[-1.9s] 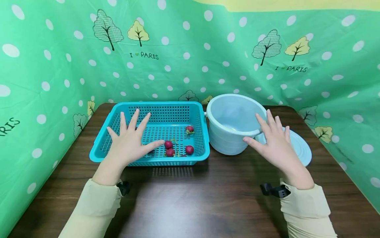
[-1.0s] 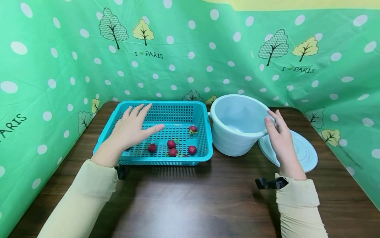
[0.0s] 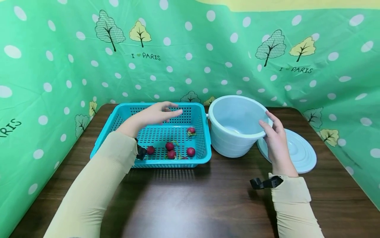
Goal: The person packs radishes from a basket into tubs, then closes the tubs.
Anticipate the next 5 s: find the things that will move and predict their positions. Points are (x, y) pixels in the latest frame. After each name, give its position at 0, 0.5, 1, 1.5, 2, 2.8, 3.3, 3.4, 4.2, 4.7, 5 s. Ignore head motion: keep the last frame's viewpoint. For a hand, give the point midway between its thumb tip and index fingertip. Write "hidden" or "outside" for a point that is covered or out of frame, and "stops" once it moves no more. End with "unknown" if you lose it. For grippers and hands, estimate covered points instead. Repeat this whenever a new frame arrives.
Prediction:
red radish with leafy stem: (191, 131) (191, 131) (191, 131) (191, 131) (191, 131) (192, 130) (193, 133) (193, 133) (193, 116) (197, 104) (208, 105)
left hand: (185, 109) (191, 111) (198, 115) (200, 121) (201, 126) (198, 132) (200, 135) (200, 135) (199, 117) (202, 103) (213, 104)

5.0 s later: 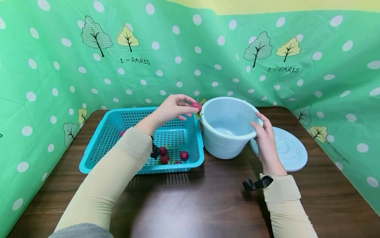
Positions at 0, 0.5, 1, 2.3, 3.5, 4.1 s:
red radish with leafy stem: (197, 107) (212, 107) (227, 112) hidden hidden hidden
left hand: (203, 107) (219, 105) (235, 110) (236, 112) (219, 116) (203, 135)

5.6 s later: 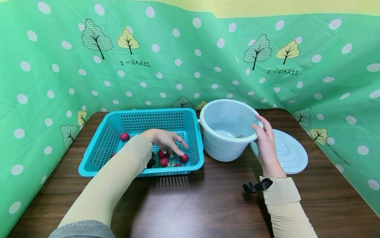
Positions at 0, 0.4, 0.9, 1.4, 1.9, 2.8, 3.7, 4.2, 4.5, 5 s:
round red radish: (185, 159) (185, 158) (186, 159) (186, 159) (187, 155) (189, 146) (198, 132) (207, 123) (210, 117) (220, 113)
left hand: (191, 151) (192, 156) (192, 158) (193, 159) (193, 157) (196, 148) (204, 133) (213, 124) (217, 117) (228, 114)

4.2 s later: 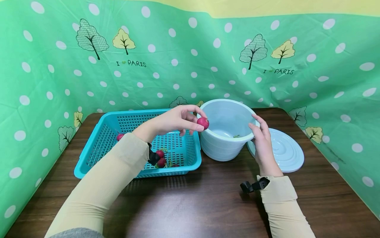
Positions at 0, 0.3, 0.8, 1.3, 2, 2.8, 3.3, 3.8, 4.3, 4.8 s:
round red radish: (203, 124) (206, 117) (216, 114) (224, 120) (221, 121) (221, 120) hidden hidden hidden hidden
left hand: (210, 124) (213, 117) (224, 114) (231, 121) (229, 121) (228, 121) (228, 121) (227, 122) (219, 119) (208, 120)

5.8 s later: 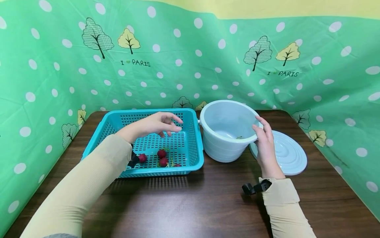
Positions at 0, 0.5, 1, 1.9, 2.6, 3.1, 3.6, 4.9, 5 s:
red radish with short stem: (161, 154) (161, 154) (161, 154) (163, 154) (163, 154) (163, 154) (164, 153) (166, 141) (166, 140)
left hand: (186, 127) (177, 132) (174, 139) (169, 153) (170, 156) (170, 155) (171, 154) (173, 142) (173, 141)

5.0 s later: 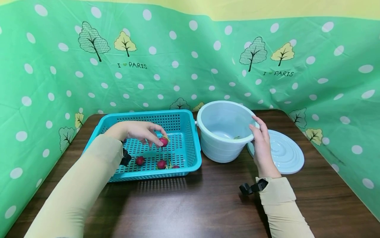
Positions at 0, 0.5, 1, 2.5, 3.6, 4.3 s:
red radish with short stem: (163, 141) (167, 138) (174, 139) (184, 139) (188, 132) (195, 124)
left hand: (170, 142) (174, 138) (180, 139) (190, 140) (195, 133) (201, 125)

